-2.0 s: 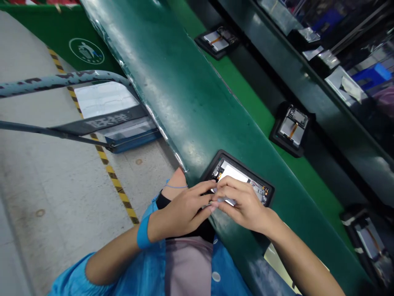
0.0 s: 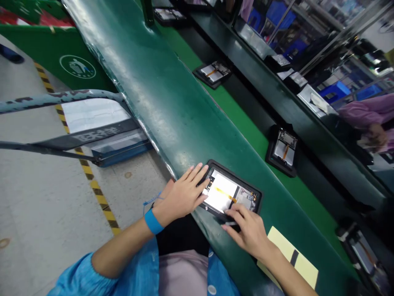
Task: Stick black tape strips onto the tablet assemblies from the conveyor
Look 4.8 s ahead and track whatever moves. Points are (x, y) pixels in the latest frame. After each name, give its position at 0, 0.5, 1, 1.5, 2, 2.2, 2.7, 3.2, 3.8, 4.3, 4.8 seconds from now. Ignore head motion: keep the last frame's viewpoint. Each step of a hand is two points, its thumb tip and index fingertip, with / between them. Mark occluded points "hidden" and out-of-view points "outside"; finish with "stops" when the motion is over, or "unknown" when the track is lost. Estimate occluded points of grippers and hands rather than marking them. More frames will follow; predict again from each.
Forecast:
open tablet assembly in black tray: (229, 194) (233, 155) (266, 119) (277, 141) stops
open tablet assembly in black tray: (283, 150) (283, 150) (283, 150) (287, 161) (284, 153) (285, 154) (261, 182) (227, 189) stops
left hand: (206, 195)/(210, 180) (178, 200)/(186, 184) (173, 207)/(183, 192) (189, 208)/(196, 195) (189, 210)/(193, 197) (186, 211)/(191, 199) (182, 207)/(188, 195) (178, 193)/(182, 184) (208, 178)/(207, 178) (206, 180)/(209, 177) (206, 194)/(213, 180)
right hand: (225, 223)/(226, 213) (230, 178)/(230, 174) (262, 146)/(266, 142) (289, 182)/(292, 181) (288, 166)/(289, 170) (286, 168)/(289, 173) (262, 204)/(258, 207) (231, 215)/(226, 206) (215, 193)/(217, 180) (213, 193)/(214, 179) (213, 192)/(214, 178)

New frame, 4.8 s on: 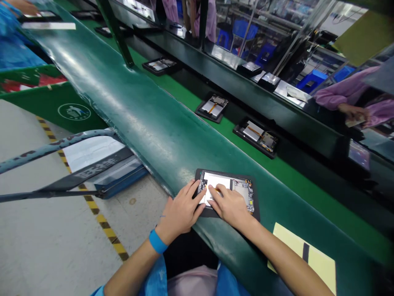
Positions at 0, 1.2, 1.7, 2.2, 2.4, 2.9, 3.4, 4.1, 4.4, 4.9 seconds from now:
right hand: (209, 200)/(209, 187) (208, 204)/(208, 188) (209, 205)/(208, 189) (211, 203)/(208, 189) (211, 202)/(208, 189) (218, 197)/(209, 191) (216, 199)/(209, 195) (213, 198)/(209, 191) (215, 194)/(207, 191) (208, 186)/(208, 187)

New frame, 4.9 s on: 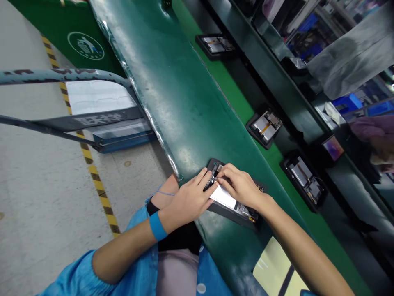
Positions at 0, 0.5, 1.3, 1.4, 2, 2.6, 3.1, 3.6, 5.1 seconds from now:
open tablet assembly in black tray: (234, 194) (234, 195) (233, 195) (234, 195) (237, 201) (237, 201) (237, 201) (230, 201) (236, 200)
black tape strip: hidden hidden (190, 190) (190, 192) (173, 181) (178, 182) (163, 177) hidden hidden
left hand: (212, 199)/(218, 183) (209, 200)/(218, 185) (199, 199)/(209, 180) (197, 201)/(208, 180) (150, 173)/(180, 152) (156, 181)/(184, 155) (148, 173)/(173, 153) (198, 200)/(205, 187) (212, 196)/(218, 180)
right hand: (221, 180)/(219, 180) (223, 178)/(223, 181) (222, 179)/(221, 184) (224, 180)/(221, 180) (192, 200)/(190, 199) (191, 193)/(194, 199) (201, 191)/(202, 197) (220, 183)/(219, 185) (236, 189)/(233, 186)

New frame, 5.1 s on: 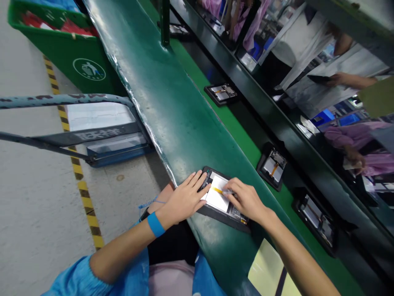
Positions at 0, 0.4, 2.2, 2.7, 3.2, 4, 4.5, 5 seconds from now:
open tablet assembly in black tray: (225, 200) (232, 194) outside stops
open tablet assembly in black tray: (273, 166) (273, 166) (289, 183) (298, 201) (241, 202) (222, 200) stops
left hand: (206, 201)/(211, 186) (193, 190)/(197, 176) unknown
right hand: (226, 193)/(224, 191) (218, 214)/(218, 197) (285, 182)/(284, 188) (294, 203)/(289, 206) (228, 210)/(226, 215) (197, 203)/(199, 188) stops

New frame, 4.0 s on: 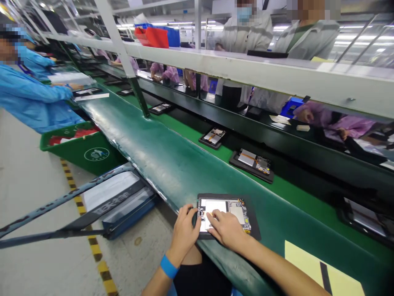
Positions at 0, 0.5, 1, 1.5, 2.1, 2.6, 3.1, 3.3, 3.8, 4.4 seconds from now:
left hand: (198, 216)/(199, 211) (201, 219)/(204, 211) (201, 228)/(205, 215) (201, 228)/(205, 214) (201, 230)/(205, 214) (204, 231)/(207, 216) (208, 230)/(207, 215) stops
right hand: (209, 230)/(206, 215) (208, 229)/(207, 214) (208, 230)/(207, 217) (208, 229)/(206, 215) (207, 230)/(206, 217) (210, 219)/(207, 218) (208, 208)/(207, 210) (206, 210)/(206, 211) (206, 211)/(207, 212) (209, 207)/(210, 209)

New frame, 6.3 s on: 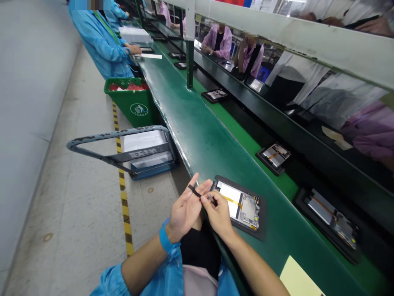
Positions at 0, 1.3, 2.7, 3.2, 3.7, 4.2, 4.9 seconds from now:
open tablet assembly in black tray: (239, 206) (232, 207) (235, 203) (238, 181) (258, 148) (261, 152) (261, 152)
open tablet assembly in black tray: (275, 156) (275, 156) (275, 156) (275, 156) (275, 156) (346, 182) (333, 217)
left hand: (191, 190)/(198, 174) (209, 208)/(215, 197) (194, 205)/(200, 192) (188, 203)/(196, 193) (178, 207)/(186, 200) unknown
right hand: (203, 197)/(204, 202) (216, 191)/(215, 192) (234, 205)/(234, 194) (235, 199)/(239, 186) (255, 157)/(259, 156) (295, 194)/(298, 195) (266, 208)/(266, 212)

